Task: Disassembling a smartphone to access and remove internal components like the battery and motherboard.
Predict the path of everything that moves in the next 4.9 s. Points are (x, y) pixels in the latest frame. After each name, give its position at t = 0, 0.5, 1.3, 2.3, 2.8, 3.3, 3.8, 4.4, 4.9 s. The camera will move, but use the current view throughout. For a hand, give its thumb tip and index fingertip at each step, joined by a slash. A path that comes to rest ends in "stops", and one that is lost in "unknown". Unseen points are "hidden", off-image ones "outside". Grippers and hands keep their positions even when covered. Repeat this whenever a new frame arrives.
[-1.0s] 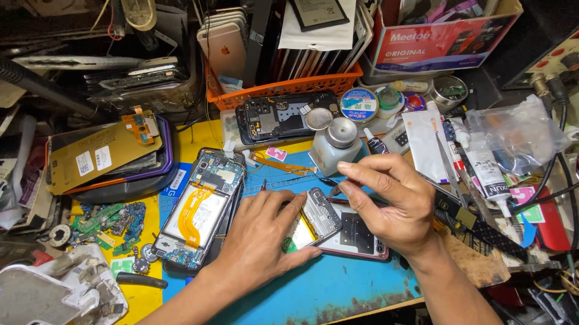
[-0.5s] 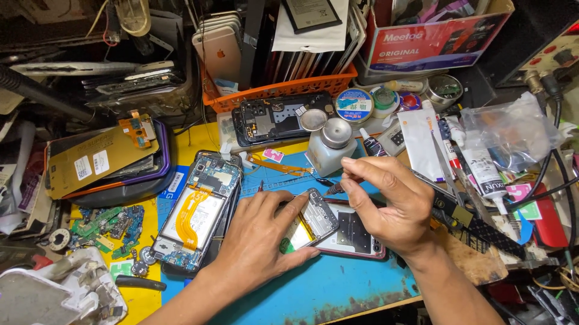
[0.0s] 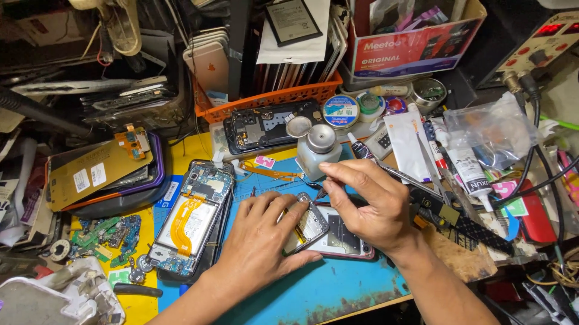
small precision screwdriver: (323, 191) (324, 191) (322, 191) (321, 190) (322, 190) (326, 189) (328, 189) (331, 189) (390, 165)
left hand: (322, 258)/(307, 205) (321, 254)/(309, 207) (320, 253)/(309, 207) (318, 254)/(309, 208) (318, 254)/(309, 208) (319, 255)/(309, 208) (313, 238)/(304, 197) (312, 252)/(281, 194) (306, 250)/(290, 205)
right hand: (328, 182)/(326, 166) (329, 181)/(327, 166) (327, 182)/(326, 167) (325, 182)/(328, 163) (328, 185)/(326, 159) (338, 184)/(329, 164) (338, 181)/(334, 159) (341, 180)/(338, 158) (410, 151)/(420, 124)

